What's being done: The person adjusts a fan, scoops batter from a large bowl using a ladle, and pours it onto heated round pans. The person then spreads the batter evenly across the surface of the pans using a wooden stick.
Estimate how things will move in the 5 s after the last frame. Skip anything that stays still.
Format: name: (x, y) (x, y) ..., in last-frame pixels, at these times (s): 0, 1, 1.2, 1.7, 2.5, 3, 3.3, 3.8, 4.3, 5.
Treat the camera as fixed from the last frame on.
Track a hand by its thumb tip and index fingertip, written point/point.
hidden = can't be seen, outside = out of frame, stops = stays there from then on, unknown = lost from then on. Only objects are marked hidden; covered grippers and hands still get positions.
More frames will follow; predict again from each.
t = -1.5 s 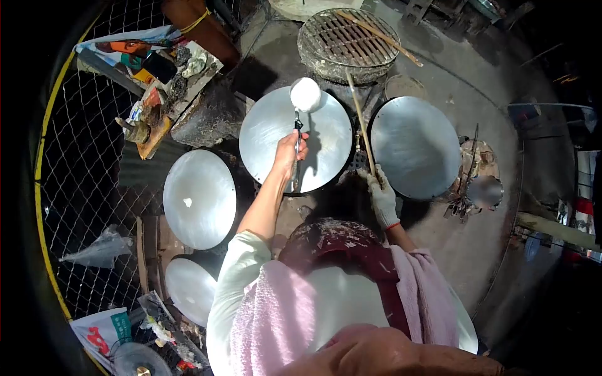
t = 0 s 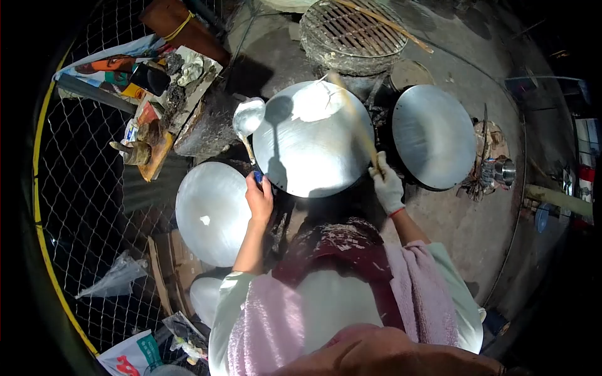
metal ladle with blue-banded handle: (253, 160) (238, 192) (238, 195) (244, 203) (253, 211) (251, 204) (258, 187) (299, 221) (243, 231) (243, 267)
pale wooden spreading stick: (359, 127) (343, 114) (313, 131) (310, 133) (308, 125) (303, 138) (315, 127) (332, 169) (278, 195) (304, 172)
left hand: (265, 177)/(256, 172) (253, 202)/(251, 202) (254, 207)/(253, 207) (259, 213)/(258, 213) (267, 219)/(268, 221) (266, 212)/(267, 215) (270, 197)/(266, 201) (306, 242)/(299, 242) (258, 252)/(257, 245) (259, 280)/(259, 275)
right hand: (371, 170)/(379, 155) (368, 151)/(369, 139) (351, 160)/(350, 152) (355, 156)/(351, 145) (356, 133)/(349, 125) (354, 135)/(346, 128) (365, 131)/(356, 120) (384, 173)/(374, 159) (284, 208)/(285, 211) (321, 206)/(328, 204)

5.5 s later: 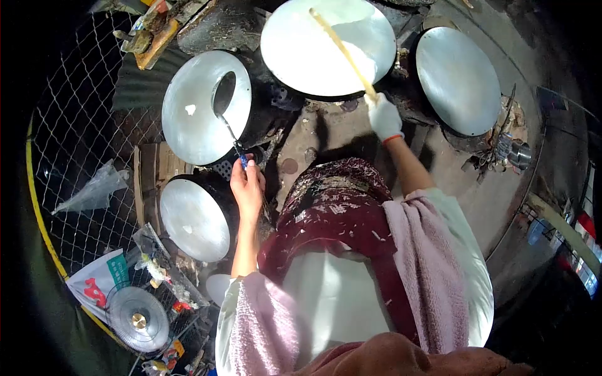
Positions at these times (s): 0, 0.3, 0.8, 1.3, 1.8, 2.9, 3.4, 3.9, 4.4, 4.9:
metal ladle with blue-banded handle: (235, 143) (257, 129) (288, 122) (296, 110) (302, 106) (322, 20) (327, 55) (258, 73) (198, 193) (154, 224)
pale wooden spreading stick: (348, 58) (336, 75) (374, 55) (372, 30) (386, 24) (375, 57) (372, 81) (380, 40) (303, 98) (295, 43)
left hand: (252, 160)/(254, 157) (276, 147)/(278, 144) (307, 138)/(308, 136) (314, 128)/(314, 127) (319, 124)/(319, 124) (329, 32)/(332, 38) (339, 69)/(345, 71) (259, 96)/(277, 95) (201, 211)/(214, 200) (159, 235)/(168, 225)
right hand: (365, 97)/(372, 102) (377, 107)/(383, 110) (405, 88)/(409, 92) (401, 63)/(408, 51) (399, 69)/(407, 54) (402, 104)/(404, 94) (373, 110)/(374, 104) (401, 94)/(400, 83) (352, 130)/(350, 111) (301, 73)/(300, 80)

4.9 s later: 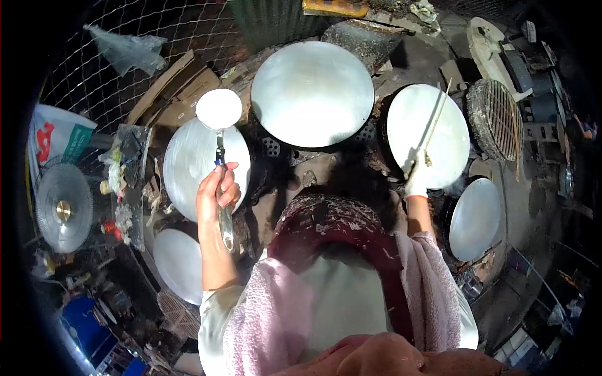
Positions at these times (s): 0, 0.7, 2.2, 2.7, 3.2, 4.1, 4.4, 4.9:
metal ladle with blue-banded handle: (220, 150) (334, 72) (218, 125) (216, 138) (226, 142) (230, 149) (229, 158) (242, 124)
pale wooden spreading stick: (432, 130) (378, 87) (342, 79) (342, 68) (322, 63) (306, 68) (308, 80) (313, 74)
left hand: (217, 166)/(235, 165) (340, 81)/(337, 90) (228, 141)/(229, 141) (228, 154)/(230, 154) (241, 155)/(243, 157) (247, 162)/(250, 165) (245, 168)/(249, 172) (251, 140)/(246, 146)
right hand: (417, 149)/(411, 152) (381, 132)/(386, 125) (351, 116)/(359, 110) (354, 105)/(356, 99) (352, 92)/(352, 88) (349, 83)/(346, 78) (356, 82)/(350, 77) (359, 85)/(354, 81)

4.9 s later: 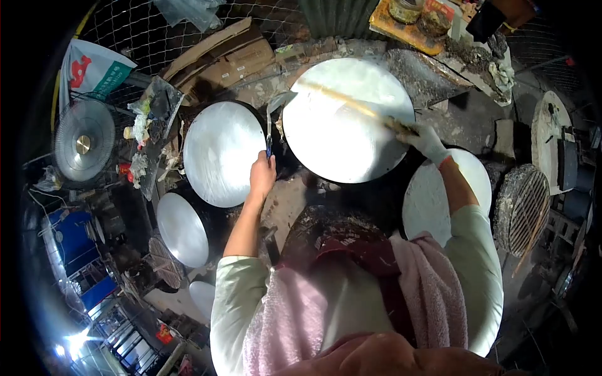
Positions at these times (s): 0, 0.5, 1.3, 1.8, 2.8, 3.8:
metal ladle with blue-banded handle: (269, 136) (287, 192) (217, 194) (228, 205) (265, 209) (264, 205)
pale wooden spreading stick: (357, 106) (346, 163) (339, 173) (325, 155) (380, 147) (375, 153)
left hand: (272, 157)/(267, 159) (277, 215)/(274, 210) (218, 214)/(219, 208) (232, 225)/(232, 219) (269, 232)/(268, 225) (266, 227)/(266, 220)
right hand: (399, 137)/(398, 129) (391, 194)/(389, 180) (327, 184)/(324, 188) (337, 196)/(342, 197) (385, 194)/(397, 185) (378, 201)/(383, 191)

